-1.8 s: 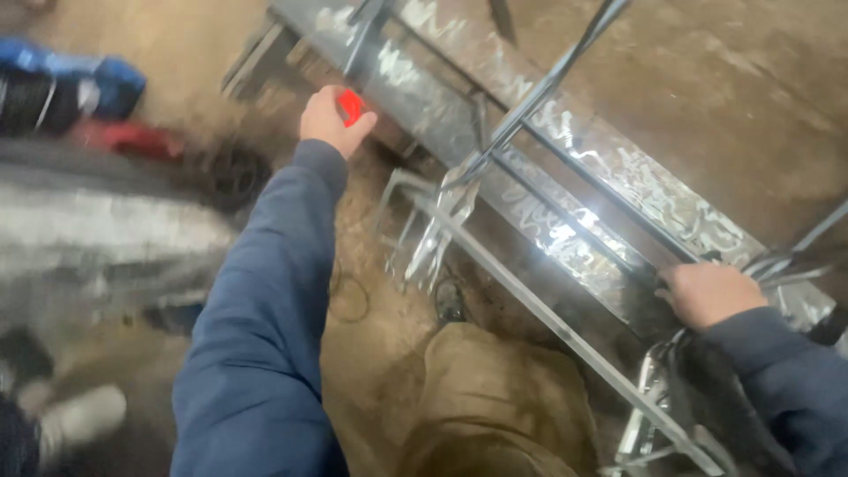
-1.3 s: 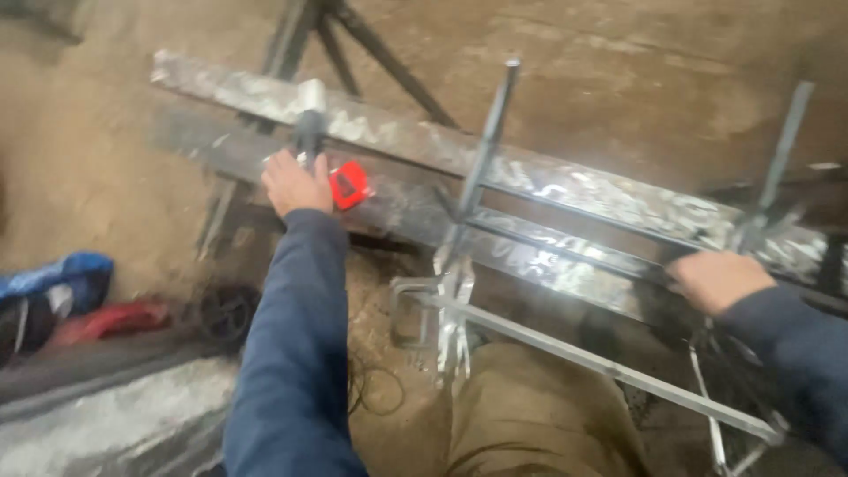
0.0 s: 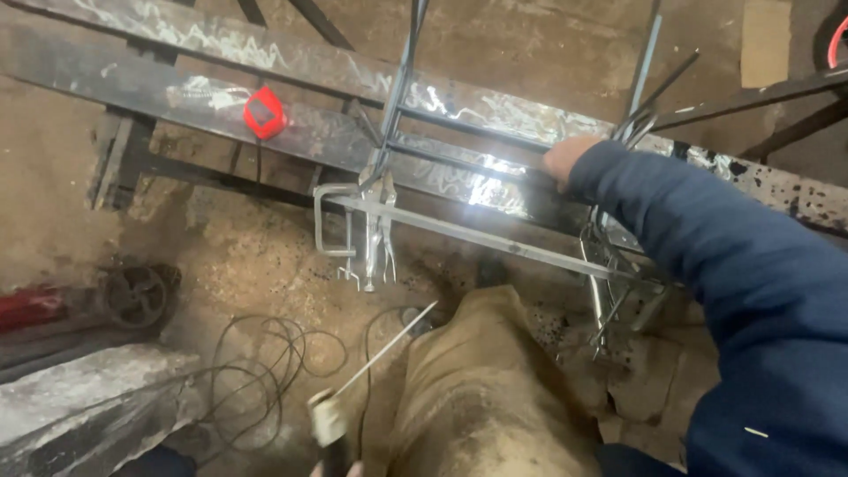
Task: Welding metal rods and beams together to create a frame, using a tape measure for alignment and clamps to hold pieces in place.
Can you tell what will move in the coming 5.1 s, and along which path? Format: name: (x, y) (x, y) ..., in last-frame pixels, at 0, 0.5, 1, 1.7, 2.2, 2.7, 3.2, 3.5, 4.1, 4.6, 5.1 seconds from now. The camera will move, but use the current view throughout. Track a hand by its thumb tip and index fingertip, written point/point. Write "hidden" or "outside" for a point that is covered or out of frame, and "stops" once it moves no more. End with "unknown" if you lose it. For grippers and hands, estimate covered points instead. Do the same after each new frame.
black and white welding electrode holder: (331, 435) (376, 389) (450, 323) (481, 308) (489, 311) (492, 310) (489, 315) (487, 320) (495, 315) stops
left hand: (359, 457)/(349, 434) (384, 415)/(376, 384) (451, 343)/(443, 318) (479, 329)/(469, 306) (482, 330)/(470, 311) (486, 330)/(475, 310) (479, 340)/(468, 315) (480, 340)/(466, 324) (485, 336)/(473, 317) (489, 342)/(477, 314) (490, 340)/(479, 314)
right hand: (564, 181)/(559, 173) (557, 191)/(558, 176) (555, 195)/(554, 178) (547, 188)/(551, 186) (547, 194)/(549, 189) (548, 194)/(549, 191) (552, 189)/(555, 188) (549, 192)/(554, 189) (548, 200)/(551, 192) (560, 194)/(560, 192) (562, 195)/(561, 196)

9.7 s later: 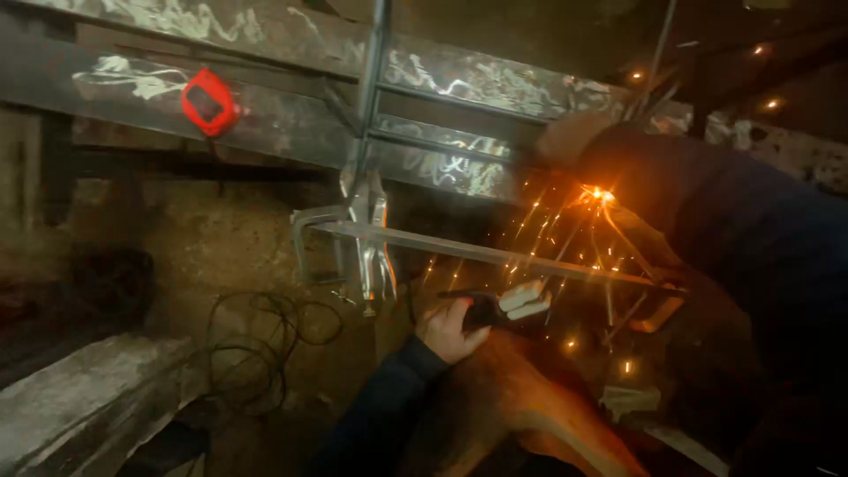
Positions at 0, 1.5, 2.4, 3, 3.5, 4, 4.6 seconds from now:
black and white welding electrode holder: (496, 309) (148, 390) (118, 164) (210, 62) (252, 59) (264, 61) (269, 58)
left hand: (485, 328)/(469, 304) (211, 377)/(212, 393) (89, 245)/(50, 184) (175, 123)/(140, 70) (224, 108)/(186, 67) (236, 110)/(197, 72) (243, 105)/(214, 71)
right hand: (562, 167)/(562, 164) (489, 158)/(490, 159) (494, 166)/(497, 170) (472, 175)/(474, 177) (473, 182)/(474, 186) stops

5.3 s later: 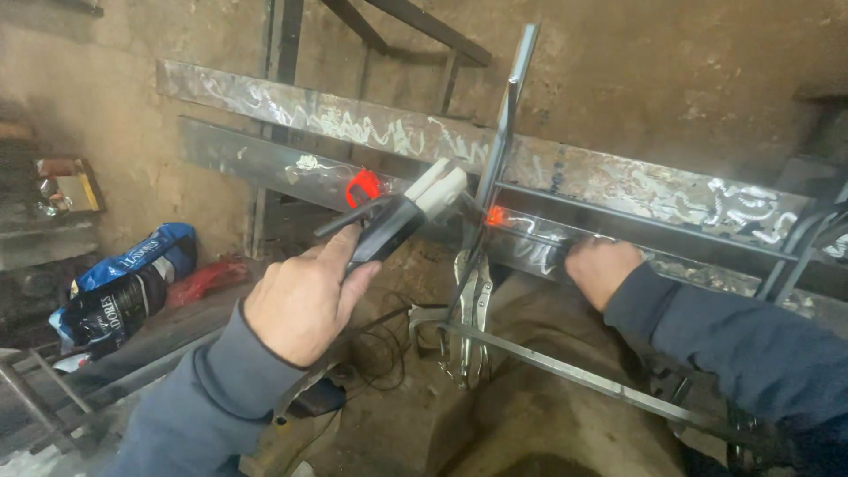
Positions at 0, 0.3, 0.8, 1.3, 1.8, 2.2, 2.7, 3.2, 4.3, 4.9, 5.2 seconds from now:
left hand: (369, 269)/(351, 229) (369, 270)/(351, 230) (372, 267)/(360, 222) (375, 268)/(359, 229) (378, 265)/(367, 227) (377, 271)/(359, 228) (380, 272)/(362, 231) (388, 262)/(384, 221) (386, 273)/(368, 228) (389, 273)/(371, 229) (387, 267)/(385, 215)

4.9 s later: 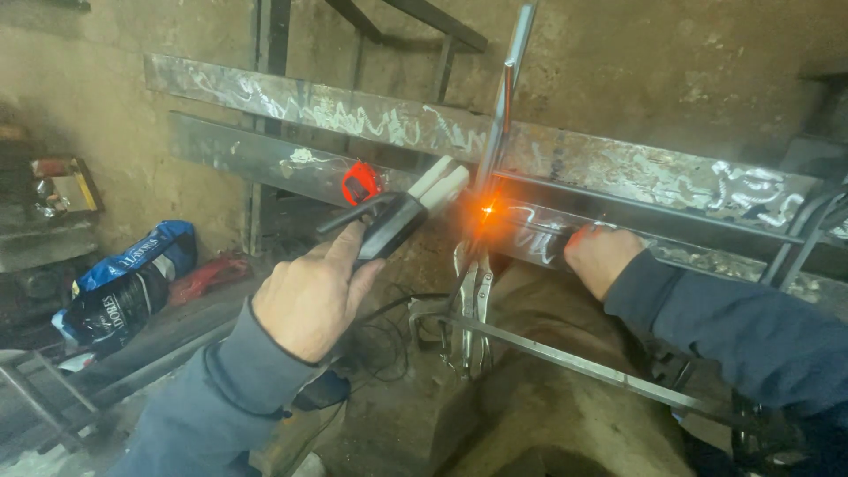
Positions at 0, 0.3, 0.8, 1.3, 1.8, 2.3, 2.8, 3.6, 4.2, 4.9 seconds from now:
black and white welding electrode holder: (401, 215) (392, 219) (393, 216) (393, 213) (370, 225) (367, 233) (331, 249) (277, 319) (266, 316) (232, 179)
left hand: (377, 269)/(358, 225) (374, 263)/(370, 211) (378, 261)/(366, 216) (369, 266)/(347, 224) (347, 286)/(323, 244) (341, 294)/(316, 251) (311, 316)/(283, 283) (264, 385)/(238, 359) (257, 380)/(232, 357) (245, 239)/(220, 223)
right hand: (587, 254)/(593, 257) (588, 250)/(593, 252) (589, 245)/(594, 246) (593, 247)/(597, 249) (600, 256)/(598, 252) (599, 255)/(601, 254) (602, 249)/(603, 247) (564, 210)/(580, 200) (557, 213)/(584, 201) (595, 237)/(642, 232)

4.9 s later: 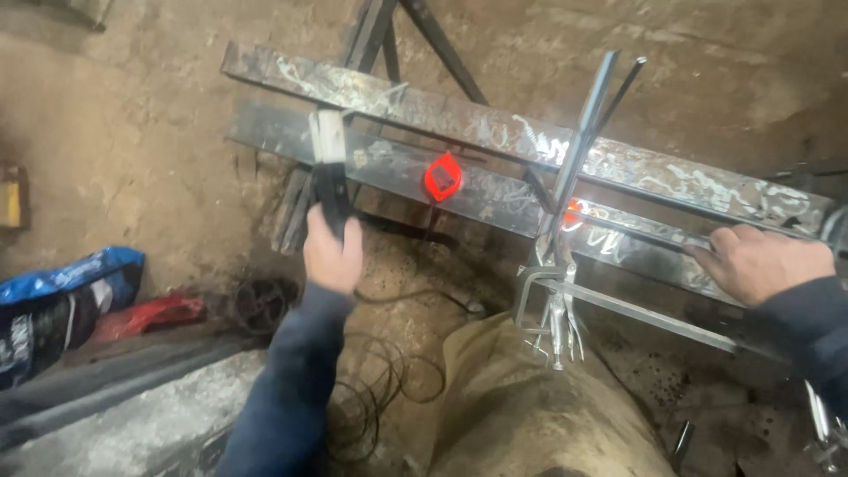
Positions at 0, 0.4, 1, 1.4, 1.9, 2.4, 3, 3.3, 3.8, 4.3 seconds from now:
red tape measure: (443, 178) (443, 178) (449, 174) (667, 347) (668, 386) (506, 162) (751, 16) (708, 51) (671, 66) (672, 69)
black and white welding electrode holder: (330, 170) (374, 106) (376, 132) stops
left hand: (352, 218)/(326, 200) (383, 141)/(363, 127) (460, 190)/(435, 158) (658, 386)/(630, 288) (699, 435)/(674, 334) (513, 181)/(524, 160) (716, 91)/(713, 80) (684, 113)/(680, 102) (662, 131)/(657, 119) (661, 126)/(656, 114)
right hand: (690, 254)/(728, 254) (775, 332)/(809, 344) (754, 274)/(795, 282) (702, 338)/(669, 307) (745, 348)/(759, 349) (731, 261)/(720, 224) (676, 254)/(683, 241) (680, 249)/(685, 244) (686, 253)/(677, 246) (689, 253)/(681, 248)

